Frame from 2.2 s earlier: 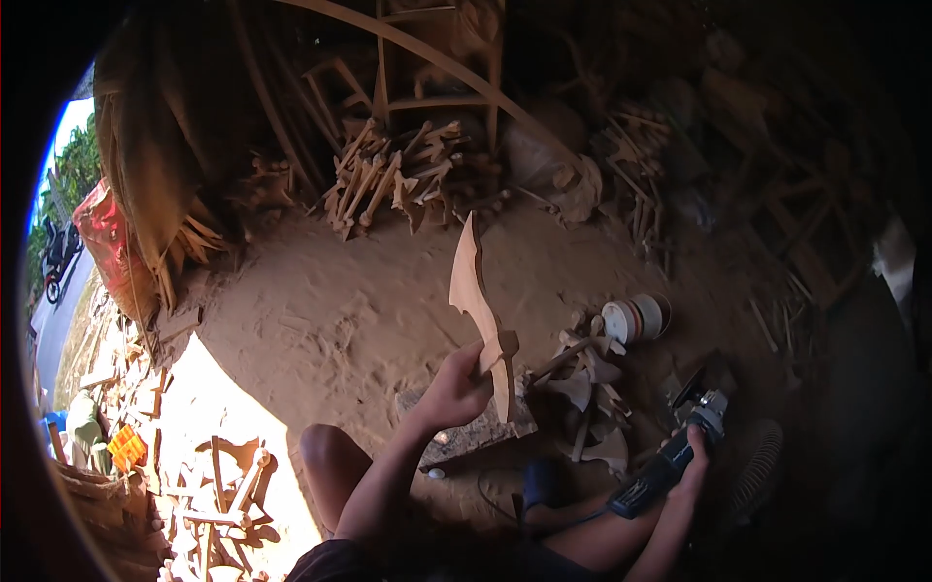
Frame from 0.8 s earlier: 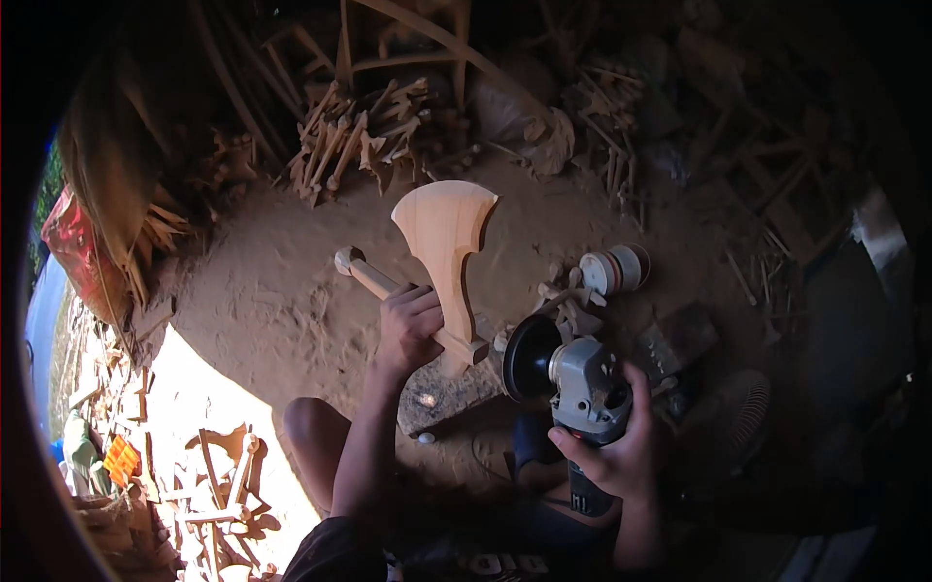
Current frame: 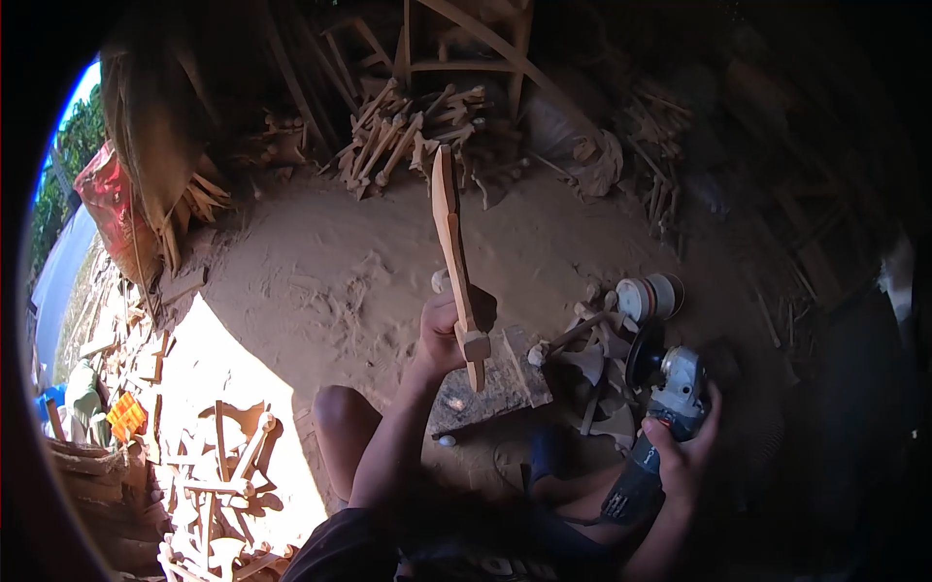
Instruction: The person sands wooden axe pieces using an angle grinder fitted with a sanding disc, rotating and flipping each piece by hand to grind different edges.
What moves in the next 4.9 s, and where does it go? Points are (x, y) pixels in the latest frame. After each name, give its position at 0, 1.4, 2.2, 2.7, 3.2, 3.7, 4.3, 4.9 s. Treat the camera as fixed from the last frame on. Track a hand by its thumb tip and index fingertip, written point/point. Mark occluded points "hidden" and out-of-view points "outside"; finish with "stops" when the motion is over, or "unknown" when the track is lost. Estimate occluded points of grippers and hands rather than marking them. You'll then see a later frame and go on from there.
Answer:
wooden toy axe with broad curved blade: (459, 298) (467, 325) (602, 315) stops
angle grinder with sanding disc: (663, 422) (696, 440) (705, 444) (690, 431) hidden hidden (657, 421) (681, 429)
wooden toy axe with knobbed handle: hidden hidden hidden hidden (189, 576) (186, 577) (153, 494) (429, 358)
left hand: (492, 331)/(484, 323) (502, 338)/(500, 319) (599, 300)/(604, 294) (298, 436)/(294, 436) (292, 561)/(290, 565) (211, 579)/outside (155, 513)/(187, 533) (399, 376)/(407, 367)
right hand: (654, 422)/(697, 376) (720, 415)/(710, 412) (727, 423)/(737, 420) (717, 402)/(705, 397) (650, 366)/(643, 356) (614, 361)/(608, 352) (684, 392)/(674, 380) (709, 405)/(700, 392)

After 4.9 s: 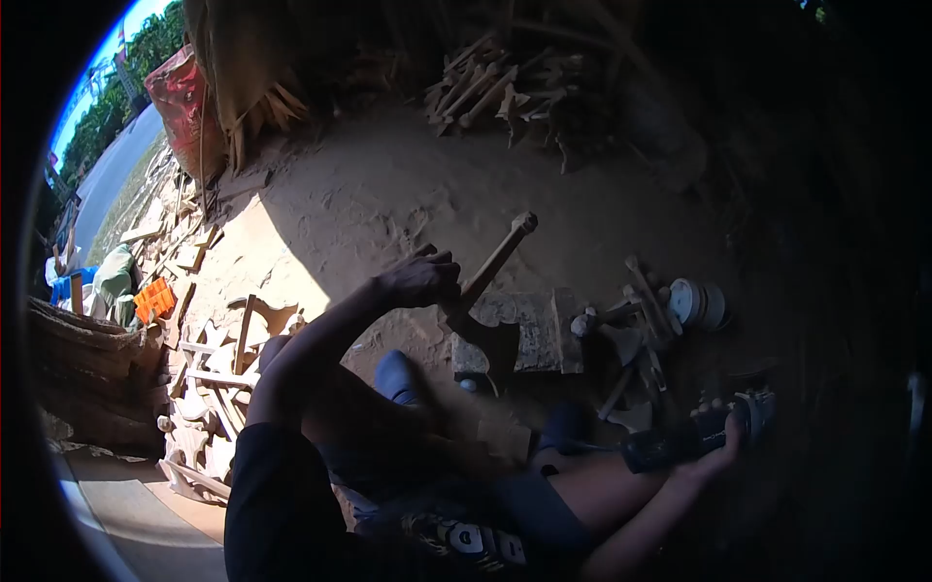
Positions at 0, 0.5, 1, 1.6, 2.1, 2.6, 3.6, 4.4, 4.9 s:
angle grinder with sanding disc: (702, 432) (700, 433) (686, 411) (666, 388) (512, 335) (496, 319) (482, 304) (484, 322) (484, 324)
wooden toy axe with knobbed handle: (478, 288) (482, 298) (485, 284) (456, 286) (434, 306) (435, 295) (441, 293) (443, 286) (445, 285)
left hand: (442, 300)/(452, 293) (474, 330)/(450, 350) (470, 304)/(456, 289) (429, 311)/(435, 310) (431, 331)/(421, 314) (419, 324)/(415, 322) (430, 312)/(424, 308) stops
right hand: (736, 416)/(730, 401) (738, 414)/(729, 399) (720, 390)/(715, 376) (678, 360)/(697, 352) (494, 350)/(539, 309) (483, 334)/(516, 290) (469, 322)/(503, 275) (465, 337)/(505, 295) (466, 340)/(508, 299)

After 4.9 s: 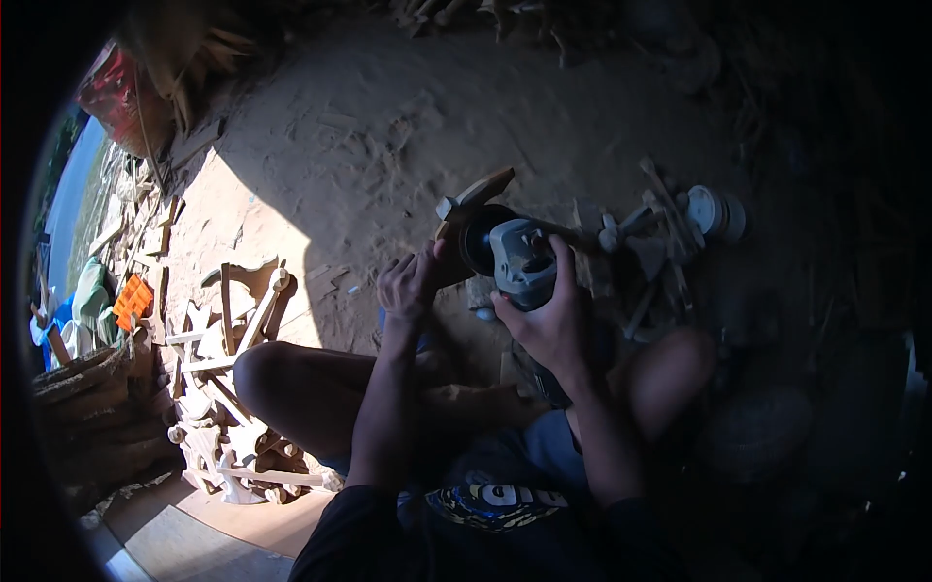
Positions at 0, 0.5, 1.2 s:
angle grinder with sanding disc: (523, 271) (547, 267) (557, 260)
right hand: (502, 295)/(550, 234) (521, 286)/(569, 232) (537, 274)/(585, 231)

